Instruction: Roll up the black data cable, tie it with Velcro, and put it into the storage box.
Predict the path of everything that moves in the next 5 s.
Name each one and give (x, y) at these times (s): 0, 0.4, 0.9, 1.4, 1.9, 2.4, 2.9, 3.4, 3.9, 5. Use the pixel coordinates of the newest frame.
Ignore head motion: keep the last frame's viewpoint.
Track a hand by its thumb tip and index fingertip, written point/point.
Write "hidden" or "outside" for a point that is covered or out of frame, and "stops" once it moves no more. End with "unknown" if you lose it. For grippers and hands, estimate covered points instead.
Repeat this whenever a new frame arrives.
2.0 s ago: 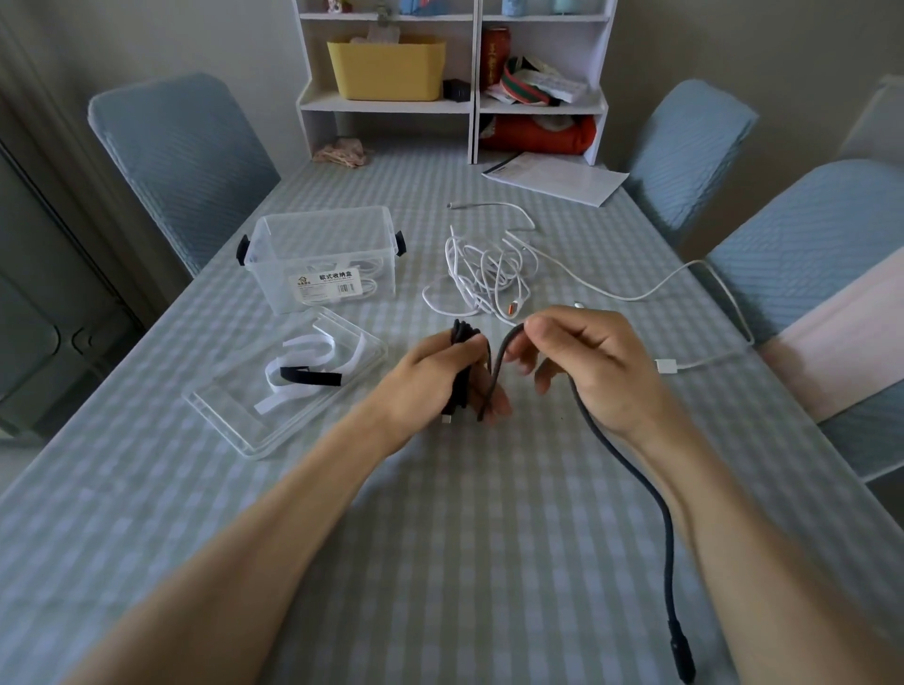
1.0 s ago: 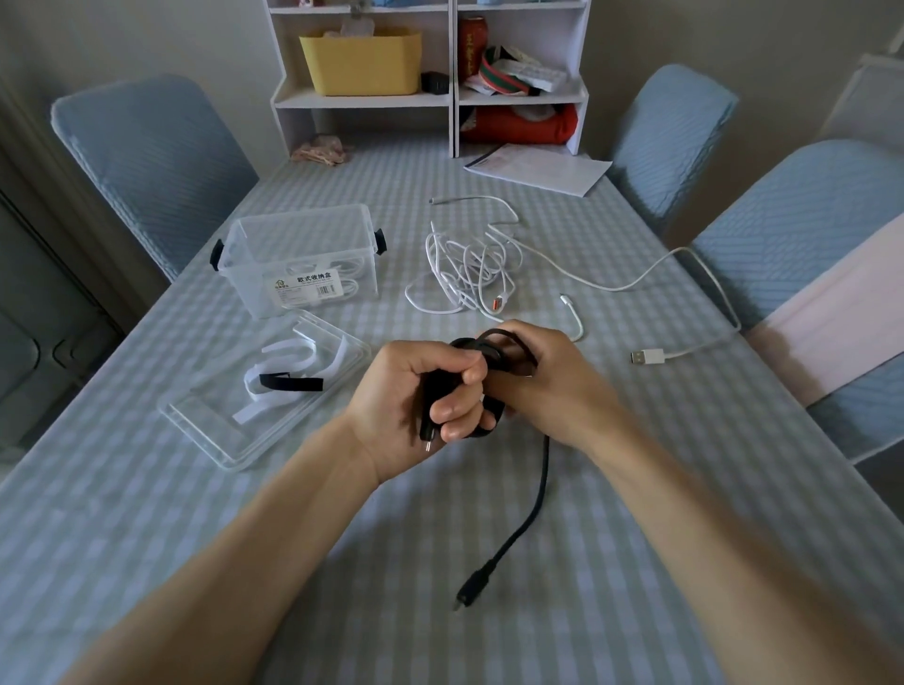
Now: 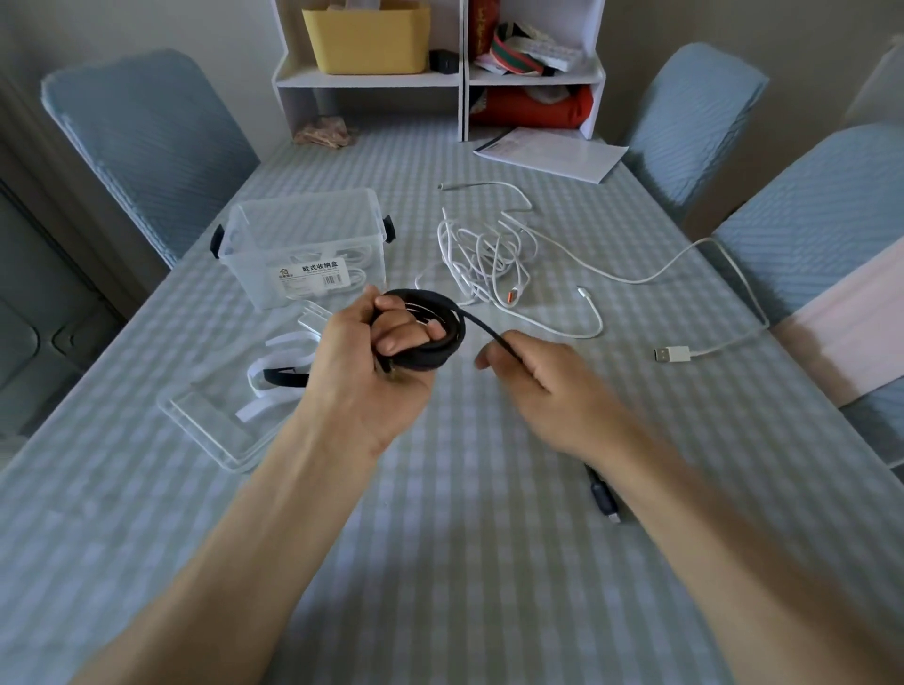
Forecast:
black data cable: (421, 328) (425, 340) (406, 319) (461, 362) (460, 368) (467, 373) (497, 387) (483, 379) (492, 395) (495, 379)
left hand: (382, 287)/(386, 304) (391, 291)/(396, 306) (440, 309)/(449, 347) (487, 349)/(477, 388) (464, 318)/(449, 353) (488, 343)/(462, 380) (521, 368)/(487, 408) (474, 316)/(462, 378) (485, 345)/(476, 387) (513, 423)/(486, 304)
right hand: (492, 344)/(477, 359) (499, 349)/(476, 335) (480, 408)/(481, 407) (519, 332)/(521, 330) (500, 354)/(498, 381) (477, 361)/(497, 400) (514, 365)/(518, 392) (482, 357)/(481, 401) (507, 380)/(533, 404) (502, 366)/(527, 394)

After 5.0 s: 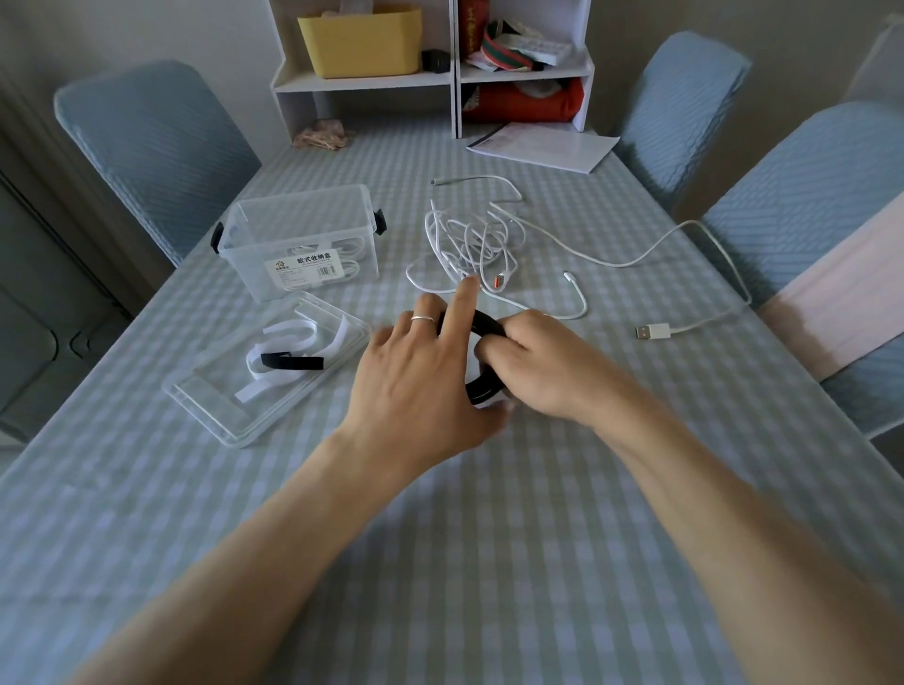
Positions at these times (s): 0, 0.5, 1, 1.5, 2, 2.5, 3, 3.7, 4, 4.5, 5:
black data cable: (477, 356) (474, 382) (460, 367) (478, 383) (465, 359) (468, 373) (445, 336) (445, 398) (445, 389) (457, 365) (457, 364)
left hand: (496, 398)/(467, 285) (432, 408)/(432, 382) (401, 412)/(415, 372) (435, 377)/(441, 381) (416, 363)/(420, 351) (438, 375)/(436, 349) (461, 315)/(460, 332) (462, 356)/(433, 376) (459, 333)/(441, 369) (448, 322)/(459, 341) (441, 328)/(463, 333)
right hand: (483, 343)/(506, 369) (474, 371)/(491, 389) (506, 375)/(473, 335) (466, 396)/(473, 374) (485, 383)/(498, 366) (474, 380)/(489, 353) (455, 353)/(480, 333) (445, 387)/(447, 386) (458, 360)/(466, 372) (474, 335)/(473, 350) (474, 335)/(486, 360)

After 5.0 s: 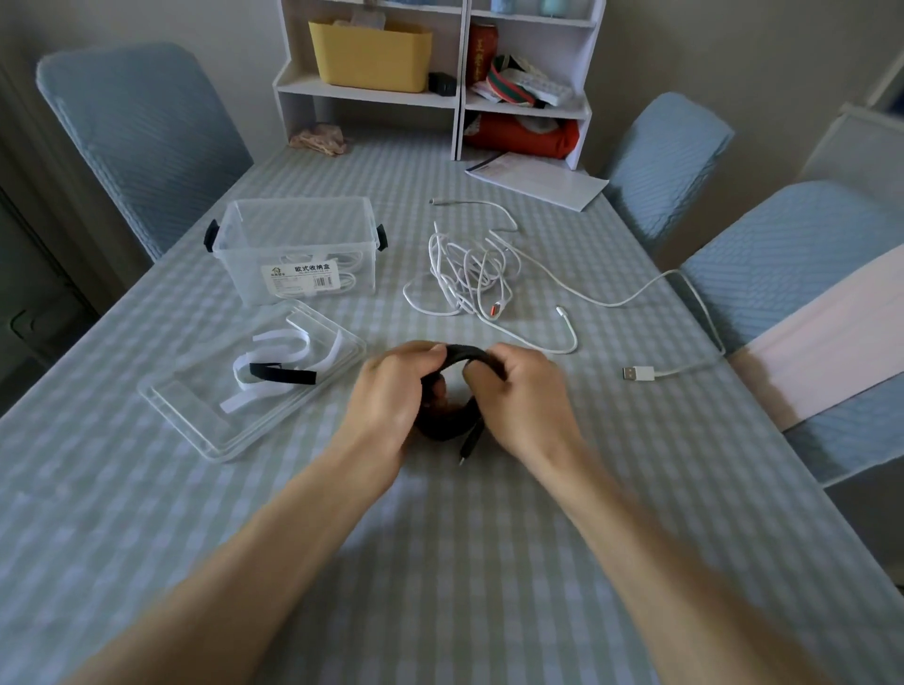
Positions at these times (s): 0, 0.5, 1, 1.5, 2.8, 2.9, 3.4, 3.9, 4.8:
black data cable: (456, 391) (467, 382) (457, 369) (452, 394) (469, 411) (463, 413) (428, 404) (418, 412) (404, 416)
left hand: (443, 354)/(467, 361) (481, 449)/(467, 280) (440, 413)/(423, 353) (396, 413)/(421, 381) (427, 431)/(432, 406) (438, 402)/(431, 391) (388, 420)/(398, 387) (420, 392)/(414, 398) (376, 413)/(378, 367)
right hand: (474, 363)/(484, 388) (478, 352)/(486, 383) (464, 362)/(466, 386) (460, 416)/(460, 394) (475, 415)/(483, 408) (478, 426)/(485, 422) (448, 409)/(465, 412) (442, 414)/(456, 397) (442, 428)/(432, 399)

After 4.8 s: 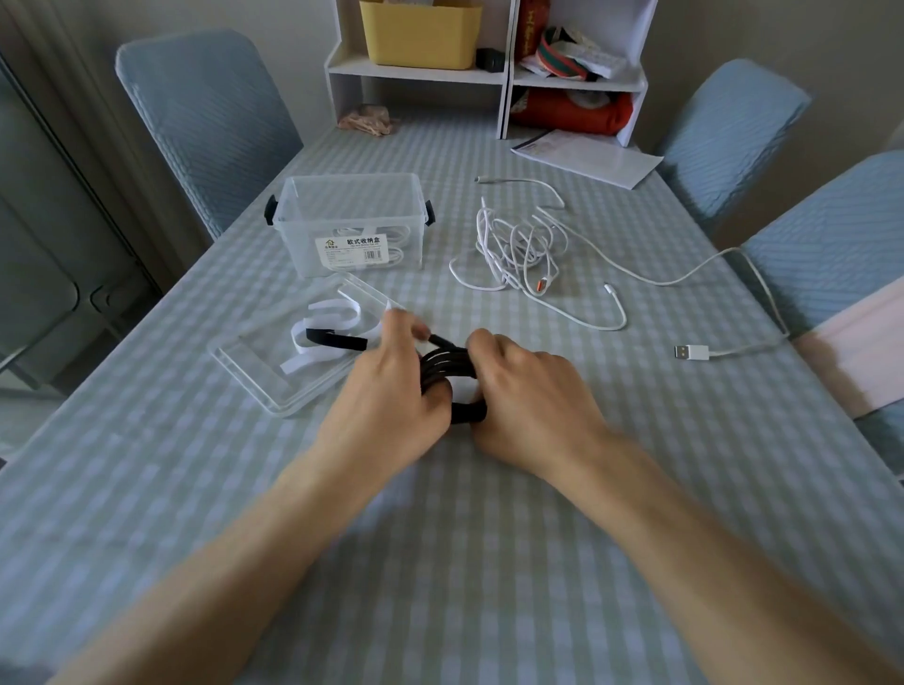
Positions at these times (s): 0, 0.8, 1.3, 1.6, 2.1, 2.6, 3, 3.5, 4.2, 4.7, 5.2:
black data cable: (451, 383) (421, 391) (354, 372) (296, 338) (283, 335) (375, 370) (455, 393) (461, 387) (473, 372) (478, 352) (460, 367)
black Velcro strap: (336, 339) (336, 339) (336, 339) (343, 329) (356, 311) (487, 368) (482, 417) (519, 423) (503, 429) (505, 439) (488, 429)
left hand: (423, 378)/(427, 334) (381, 417)/(379, 388) (319, 413)/(311, 363) (275, 354)/(254, 344) (267, 350)/(251, 350) (352, 387)/(342, 373) (431, 407)/(430, 389) (498, 432)/(482, 410) (471, 402)/(464, 388) (477, 380)/(485, 369) (424, 381)/(424, 370)
right hand: (486, 397)/(478, 367) (448, 401)/(448, 379) (358, 384)/(358, 355) (349, 341)/(347, 327) (352, 329)/(347, 319) (506, 382)/(479, 375) (528, 444)/(482, 416) (543, 408)/(538, 403) (519, 470)/(507, 458) (508, 463)/(491, 415) (484, 443)/(491, 398)

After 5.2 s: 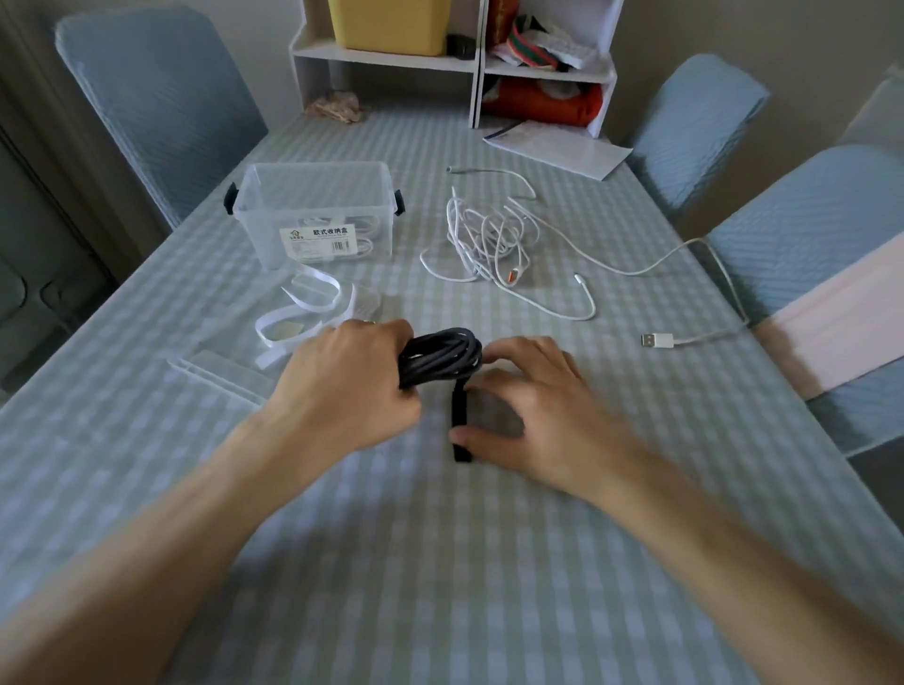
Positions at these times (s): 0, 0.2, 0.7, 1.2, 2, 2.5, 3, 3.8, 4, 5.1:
black data cable: (431, 359) (434, 389) (408, 397) (451, 404) (470, 411) (464, 411) (445, 419) (437, 410) (436, 410) (429, 399)
black Velcro strap: (460, 419) (458, 426) (455, 426) (456, 433) (453, 438) (448, 415) (443, 407) (432, 428) (426, 448) (436, 428)
left hand: (395, 374)/(394, 362) (395, 402)/(399, 386) (367, 410)/(368, 399) (405, 393)/(411, 379) (423, 390)/(428, 347) (416, 386)/(429, 357) (428, 439)/(456, 378) (410, 425)/(433, 399) (409, 420)/(433, 397) (415, 406)/(431, 384)
right hand: (456, 434)/(463, 389) (457, 436)/(464, 381) (454, 441)/(444, 389) (459, 451)/(440, 380) (455, 455)/(448, 389) (466, 426)/(467, 425) (464, 429)/(464, 424) (440, 430)/(452, 393) (417, 441)/(441, 378) (453, 399)/(446, 370)

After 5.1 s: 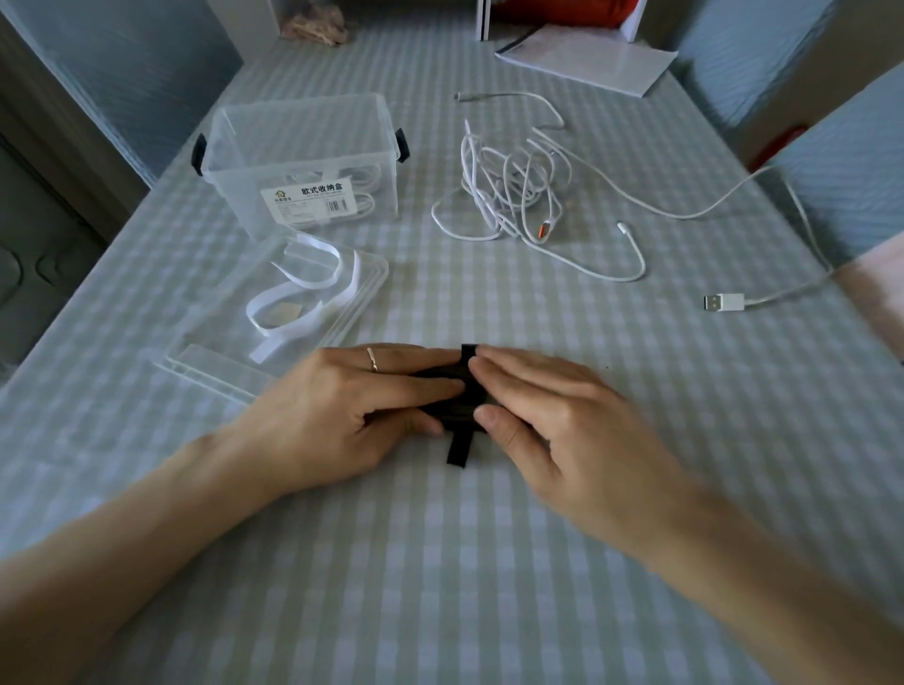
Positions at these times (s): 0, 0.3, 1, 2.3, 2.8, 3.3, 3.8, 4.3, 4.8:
black data cable: (455, 398) (454, 398) (463, 403) (462, 403) (458, 401) (458, 402) (448, 406) (463, 406) (474, 403)
black Velcro strap: (463, 427) (463, 427) (463, 427) (469, 404) (466, 413) (468, 388) stops
left hand: (440, 410)/(457, 379) (459, 427)/(468, 388) (455, 426)/(460, 389) (451, 417)/(470, 377) (444, 420)/(468, 382) (452, 418)/(478, 394) (461, 422)/(463, 402) (463, 426)/(475, 412) (472, 424)/(478, 406)
right hand: (485, 401)/(473, 359) (479, 404)/(468, 363) (499, 388)/(489, 352) (476, 331)/(490, 350) (449, 475)/(468, 444) (468, 387)/(479, 394) (473, 385)/(484, 394) (474, 374)/(485, 381) (462, 347)/(468, 354)

